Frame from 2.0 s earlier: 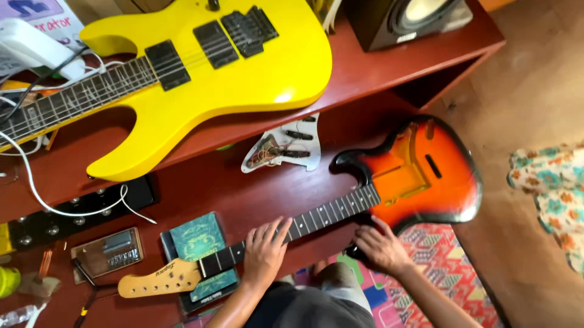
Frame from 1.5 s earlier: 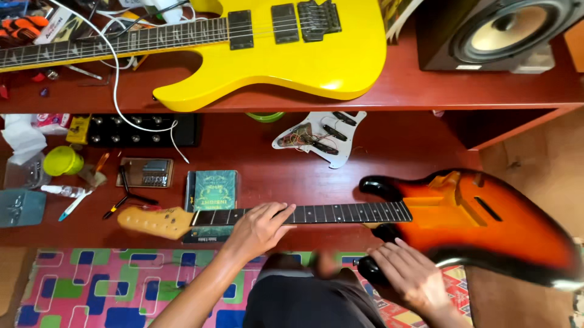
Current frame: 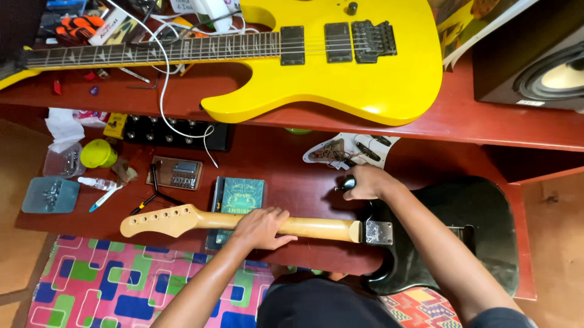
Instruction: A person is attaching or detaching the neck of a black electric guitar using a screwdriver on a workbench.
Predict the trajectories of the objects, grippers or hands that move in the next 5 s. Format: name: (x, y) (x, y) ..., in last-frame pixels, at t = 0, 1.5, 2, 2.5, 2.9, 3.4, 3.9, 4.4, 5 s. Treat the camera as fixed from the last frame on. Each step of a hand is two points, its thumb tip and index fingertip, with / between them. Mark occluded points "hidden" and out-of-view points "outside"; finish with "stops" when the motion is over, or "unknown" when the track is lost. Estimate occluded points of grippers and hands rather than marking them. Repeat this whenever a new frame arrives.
black and sunburst electric guitar: (365, 232) (352, 236) stops
red-handled screwdriver: hidden hidden (86, 203) (86, 203) (86, 203) (153, 221) (202, 283) (423, 273) (432, 256)
left hand: (291, 242)/(284, 218) (186, 248)/(193, 236) (116, 204)/(116, 192) (120, 209)/(114, 191) (118, 205)/(121, 204) (126, 204)/(127, 198) (114, 220)/(117, 214) (337, 261)/(339, 260) (382, 249)/(383, 248)
right hand: (345, 197)/(345, 187) (316, 215)/(339, 191) (127, 169)/(126, 167) (148, 189)/(150, 190) (129, 239)/(129, 243) (180, 235)/(186, 231) (243, 293)/(252, 296) (434, 267)/(432, 270) (426, 251)/(422, 250)

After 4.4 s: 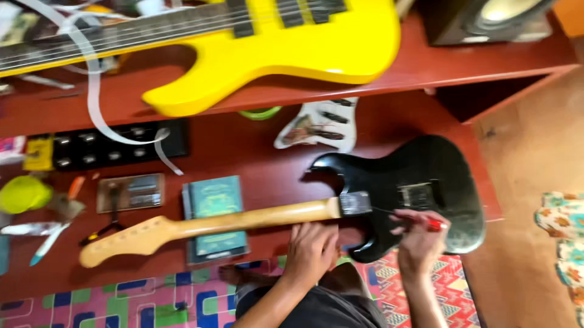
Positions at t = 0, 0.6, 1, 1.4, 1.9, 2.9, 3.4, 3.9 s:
red-handled screwdriver: (422, 221) (425, 203) (420, 198) (431, 188) (421, 191) (425, 192) (431, 195) (422, 202)
left hand: (334, 236)/(335, 235) (372, 212)/(373, 211) (378, 208)/(380, 202) (421, 193)/(428, 185) (424, 193)/(424, 188) (429, 193)/(423, 187) (428, 197)/(428, 193) (423, 204)/(422, 192)
right hand: (426, 214)/(424, 217) (415, 201)/(410, 202) (407, 198)/(402, 197) (402, 198)/(411, 181) (397, 202)/(401, 188) (402, 198)/(400, 186) (411, 199)/(425, 180) (407, 207)/(414, 187)

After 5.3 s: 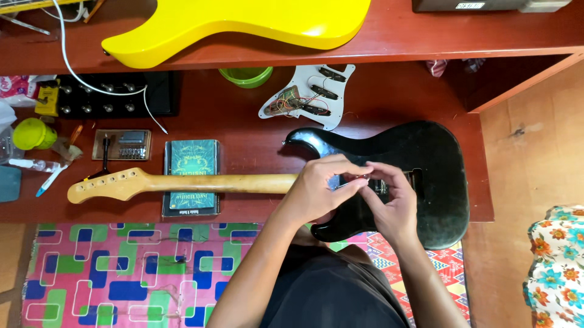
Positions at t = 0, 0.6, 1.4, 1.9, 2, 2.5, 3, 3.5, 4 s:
left hand: (364, 183)/(367, 175) (380, 176)/(366, 165) (378, 175)/(363, 167) (378, 184)/(372, 167) (375, 182)/(373, 175) (374, 182)/(360, 177) (381, 183)/(364, 173) (380, 175)/(381, 148) (339, 173)/(347, 156)
right hand: (357, 186)/(369, 164) (353, 184)/(358, 171) (352, 189)/(355, 172) (354, 187)/(356, 176) (360, 185)/(363, 162) (358, 188)/(363, 171) (352, 188)/(357, 177) (357, 179)/(361, 167) (360, 177)/(368, 148)

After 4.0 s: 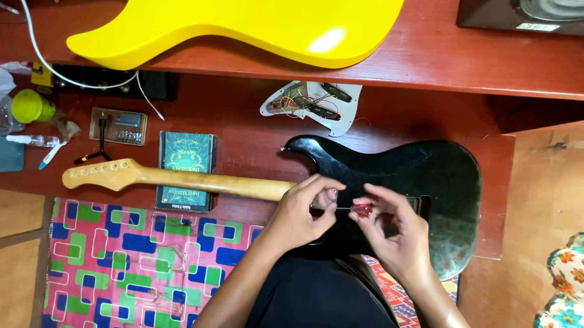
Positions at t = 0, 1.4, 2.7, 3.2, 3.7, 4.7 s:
left hand: (330, 208)/(342, 190) (333, 212)/(334, 208) (337, 211)/(334, 211) (335, 213)/(336, 210) (339, 211)/(333, 211) (339, 212)/(331, 210)
right hand: (353, 217)/(368, 187) (354, 215)/(358, 204) (353, 211)/(354, 202) (347, 209)/(353, 201) (356, 208)/(371, 177) (348, 209)/(357, 202)

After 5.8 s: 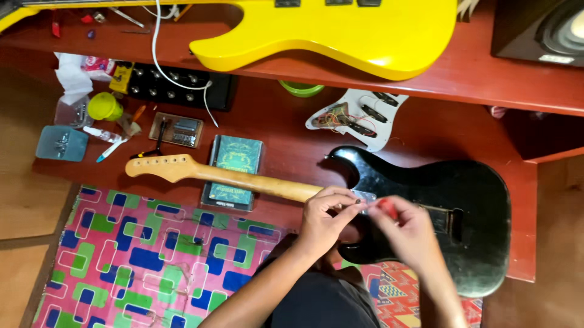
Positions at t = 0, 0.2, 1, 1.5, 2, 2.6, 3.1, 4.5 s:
red-handled screwdriver: (385, 207) (354, 217) (178, 207) (126, 181) (67, 137) hidden hidden (55, 185)
teal tub of metal hardware: (62, 144) (62, 144) (62, 144) (62, 144) (73, 147) (77, 154) (78, 154) (80, 119)
clear tub of screws: (73, 111) (73, 111) (73, 111) (73, 111) (73, 111) (66, 111) (71, 110) (76, 155)
small neck plate screw: (351, 203) (315, 204) hidden hidden hidden hidden hidden hidden
left hand: (363, 206)/(361, 205) (329, 206)/(329, 206) (146, 187)/(155, 187) (93, 170)/(100, 174) (48, 140)/(46, 135) (46, 147)/(50, 154) (44, 147)/(55, 148) (16, 143)/(28, 140)
right hand: (371, 210)/(381, 223) (330, 216)/(328, 211) (164, 197)/(167, 204) (114, 177)/(114, 186) (49, 138)/(63, 144) (73, 126)/(79, 127) (75, 134)/(72, 126) (50, 182)/(54, 175)

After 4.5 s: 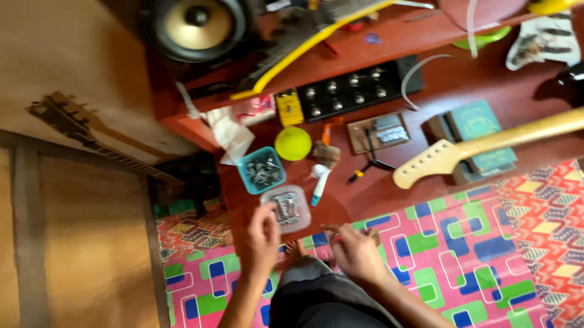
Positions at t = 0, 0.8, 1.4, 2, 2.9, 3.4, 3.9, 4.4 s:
black and sunburst electric guitar: (570, 121) (570, 121) (571, 125) (554, 124) outside outside stops
red-handled screwdriver: (338, 238) outside outside outside outside outside outside outside
stack of books with teal cover: (474, 141) (474, 141) (474, 141) (486, 138) (567, 124) outside stops
left hand: (270, 216)/(276, 206) outside (517, 170)/(499, 178) (506, 162)/(463, 158) outside/(534, 140) outside outside outside
right hand: (330, 238)/(323, 230) outside outside (563, 135)/(560, 116) (578, 129)/outside outside outside outside

